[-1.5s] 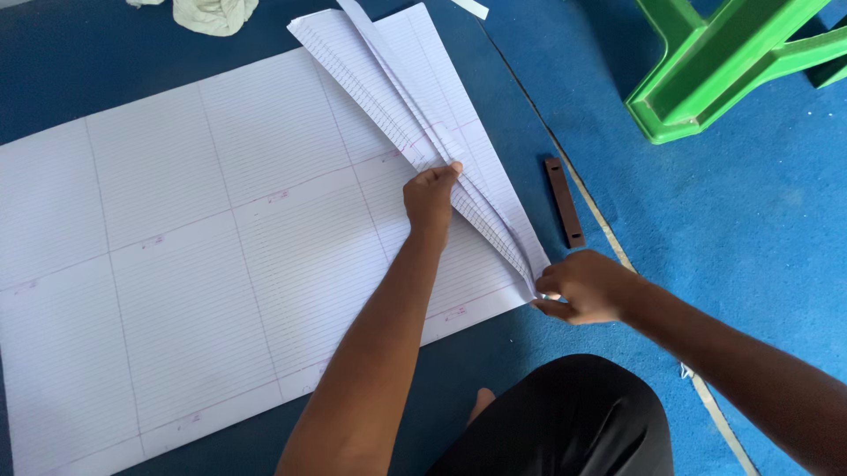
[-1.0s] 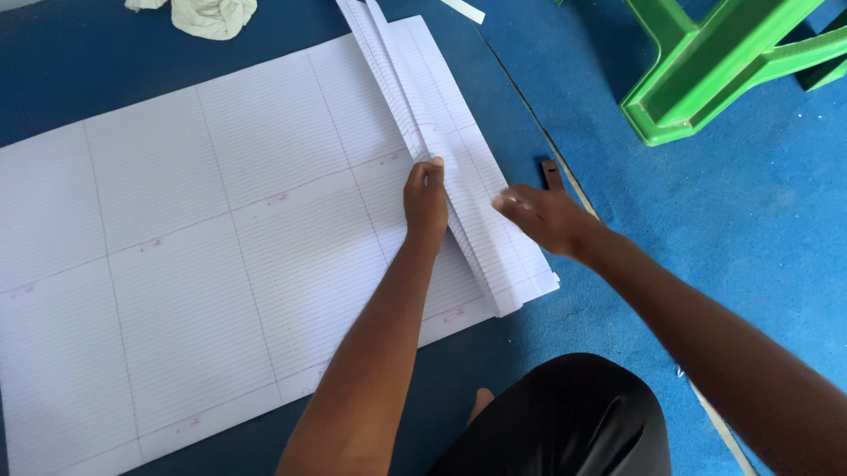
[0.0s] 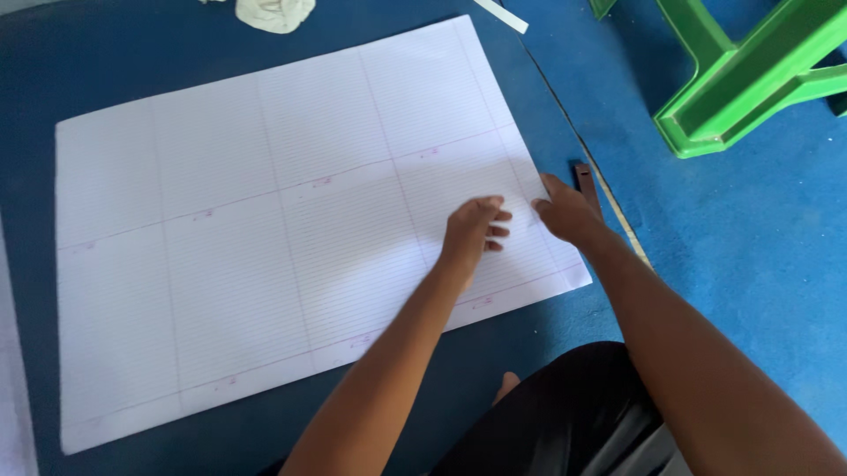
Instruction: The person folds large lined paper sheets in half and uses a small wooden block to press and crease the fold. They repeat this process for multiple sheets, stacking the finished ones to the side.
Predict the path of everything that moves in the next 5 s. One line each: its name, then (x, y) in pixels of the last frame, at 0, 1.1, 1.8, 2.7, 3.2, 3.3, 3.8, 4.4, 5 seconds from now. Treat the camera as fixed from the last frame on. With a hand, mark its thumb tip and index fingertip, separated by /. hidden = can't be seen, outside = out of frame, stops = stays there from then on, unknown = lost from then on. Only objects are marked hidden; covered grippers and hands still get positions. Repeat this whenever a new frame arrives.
bunch of large lined paper sheets: (281, 193) (282, 199) (274, 199) (273, 194) (276, 192) (276, 192) (275, 193) (282, 192) (299, 185)
left hand: (494, 204)/(505, 204) (393, 308)/(418, 305) (131, 361)/(154, 364) (48, 369)/(66, 360) (46, 376)/(66, 364) (46, 376)/(65, 359) (56, 377)/(53, 368) (48, 354)/(56, 352) (81, 328)/(81, 328)
right hand: (537, 201)/(547, 175) (542, 197)/(545, 174) (535, 202)/(540, 179) (541, 188)/(550, 161) (542, 184)/(553, 164) (542, 186)/(554, 163) (542, 186)/(557, 165) (570, 192)/(566, 182) (590, 162)/(589, 156)

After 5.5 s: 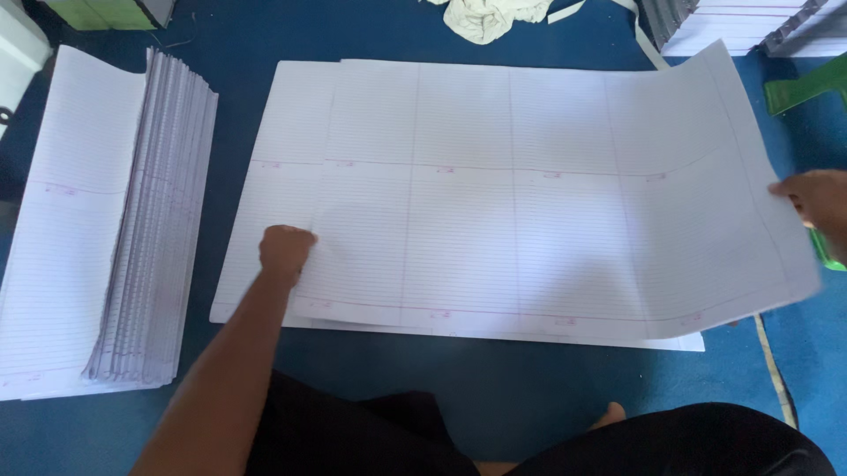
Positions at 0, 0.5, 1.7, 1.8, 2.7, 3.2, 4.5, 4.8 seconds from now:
bunch of large lined paper sheets: (519, 182) (506, 183) (482, 181) (472, 182) (444, 181) stops
left hand: (314, 236)/(306, 239) (336, 236)/(326, 239) (399, 209)/(392, 209) (389, 210)/(381, 209) (355, 205)/(346, 205) (352, 207)/(328, 194) (339, 208)/(334, 195) (362, 204)/(360, 204)
right hand: (770, 184)/(768, 199) (576, 192)/(585, 202) (392, 236)/(405, 233) (423, 223)/(430, 221) (519, 211)/(554, 186) (553, 196)/(560, 178) (531, 213)/(552, 183) (535, 212)/(556, 184)

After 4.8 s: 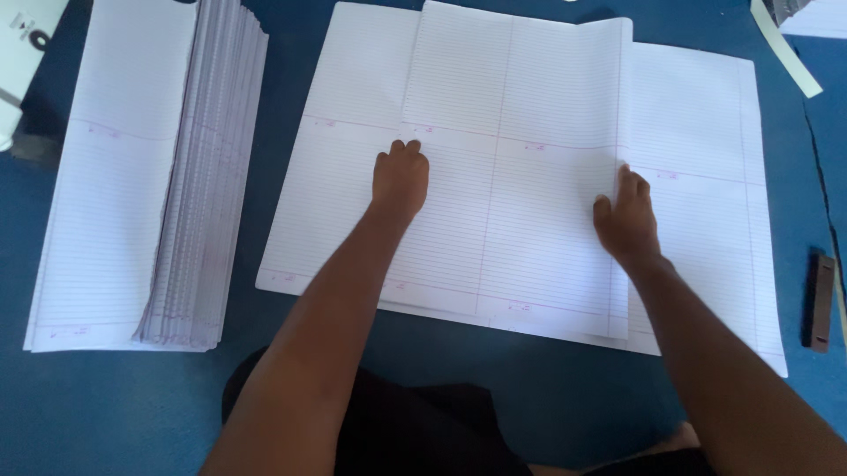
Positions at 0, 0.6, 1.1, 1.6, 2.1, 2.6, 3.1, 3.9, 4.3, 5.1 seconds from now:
small dark brown wooden block: (821, 303) (821, 303) (821, 303) (794, 245) (630, 177) (632, 197) (639, 135) (642, 65) (639, 58) (624, 170)
left hand: (413, 173)/(411, 174) (479, 219)/(444, 152) (478, 222)/(482, 156) (478, 221)/(483, 156) (481, 221)/(487, 155) (481, 220)/(486, 156) (481, 221)/(487, 157) (481, 222)/(488, 157) (480, 222)/(486, 158) (474, 221)/(477, 163)
right hand: (602, 198)/(630, 168) (746, 237)/(756, 224) (804, 307)/(832, 321) (786, 262)/(805, 252) (642, 198)/(625, 177) (650, 222)/(621, 200) (645, 171)/(629, 139) (644, 100)/(637, 69) (646, 86)/(634, 64) (643, 185)/(621, 166)

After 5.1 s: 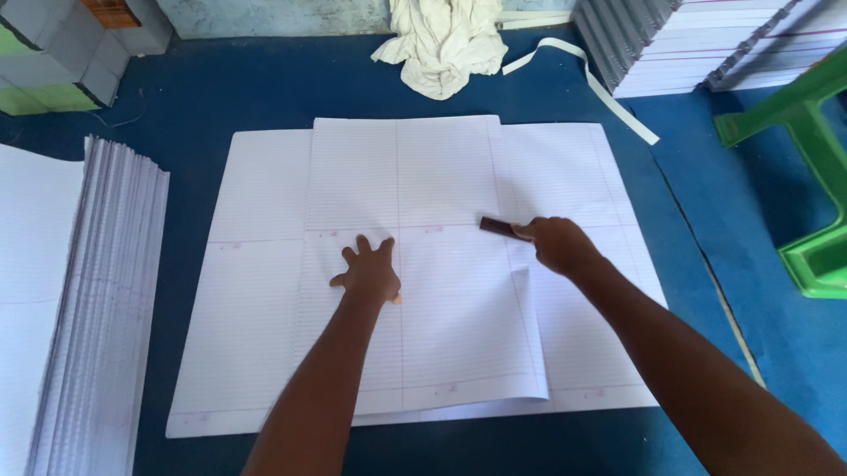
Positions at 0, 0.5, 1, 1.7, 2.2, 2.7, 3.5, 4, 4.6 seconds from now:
bunch of large lined paper sheets: (410, 243) (412, 232) (416, 231) (411, 233) (409, 235) (409, 235) (454, 239) (445, 246) (440, 247)
small dark brown wooden block: (513, 231) (521, 291) (534, 363) (537, 355) (623, 281) hidden hidden (614, 297) (614, 297)
left hand: (393, 297)/(388, 241) (397, 287)/(380, 247) (401, 286)/(381, 248) (389, 282)/(370, 251) (313, 270)/(297, 270) (297, 269)/(296, 266) (351, 263)/(348, 264) (362, 269)/(358, 265) (368, 268)/(363, 269)
right hand: (536, 240)/(515, 226) (550, 299)/(520, 284) (560, 367)/(530, 352) (562, 370)/(534, 335) (627, 303)/(636, 270) (568, 265)/(578, 251) (538, 234)/(541, 240) (446, 260)/(486, 226) (479, 261)/(486, 230)

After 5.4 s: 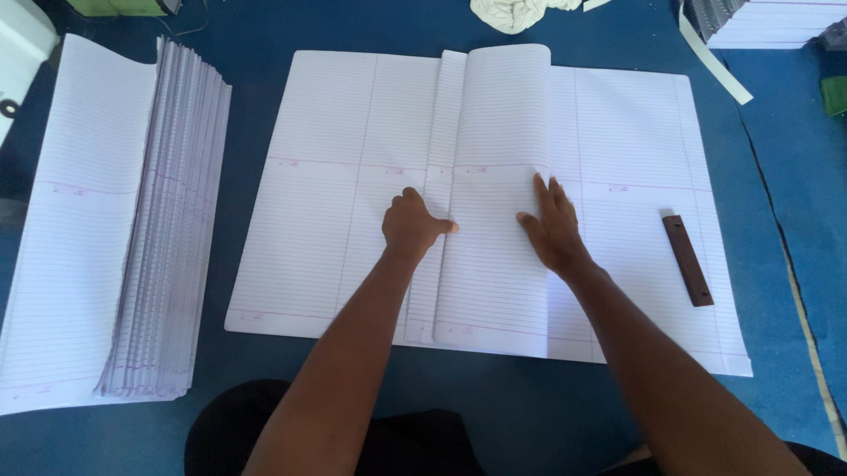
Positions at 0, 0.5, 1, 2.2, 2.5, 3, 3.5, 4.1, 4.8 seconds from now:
small dark brown wooden block: (687, 260) (687, 260) (687, 260) (687, 260) (687, 260) (687, 260) (673, 249) (657, 237) (523, 216)
left hand: (458, 230)/(415, 208) (447, 229)/(421, 208) (434, 222)/(424, 207) (429, 213)/(425, 207) (428, 208)/(427, 210) (440, 208)/(442, 207) (451, 226)/(445, 204) (448, 225)/(449, 190) (454, 216)/(461, 178)
right hand: (521, 214)/(541, 175) (526, 210)/(534, 175) (514, 207)/(523, 176) (507, 212)/(518, 180) (506, 214)/(517, 182) (506, 213)/(521, 180) (624, 223)/(648, 176) (648, 246)/(662, 205) (548, 236)/(509, 221)

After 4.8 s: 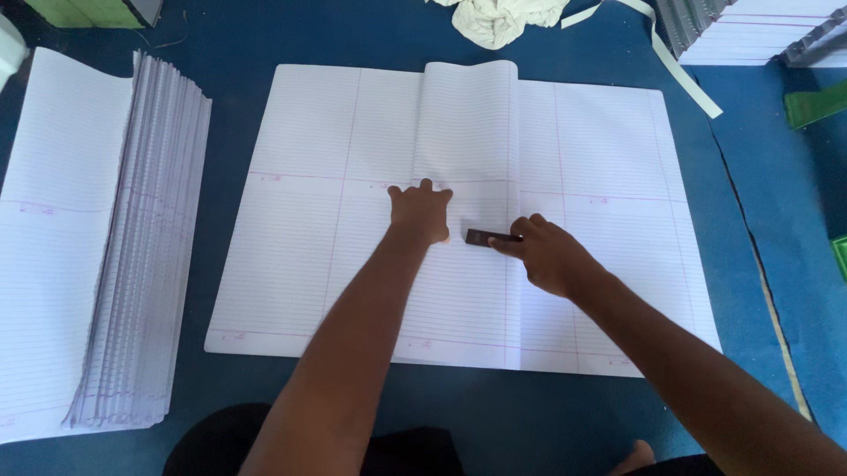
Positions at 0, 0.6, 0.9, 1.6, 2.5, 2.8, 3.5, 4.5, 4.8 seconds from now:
small dark brown wooden block: (503, 242) (511, 193) (515, 157) (518, 97) (517, 134) (514, 182) (505, 288) (545, 342) (655, 285)
left hand: (436, 236)/(443, 198) (437, 233)/(442, 210) (438, 231)/(445, 209) (439, 230)/(444, 208) (435, 227)/(438, 202) (440, 229)/(435, 204) (439, 227)/(435, 217) (480, 262)/(470, 265) (509, 274)/(493, 257)
right hand: (530, 257)/(491, 242) (533, 216)/(501, 198) (531, 180)/(506, 161) (536, 126)/(514, 103) (542, 156)/(513, 136) (538, 202)/(507, 181) (531, 300)/(490, 282) (553, 350)/(523, 321) (661, 302)/(642, 264)

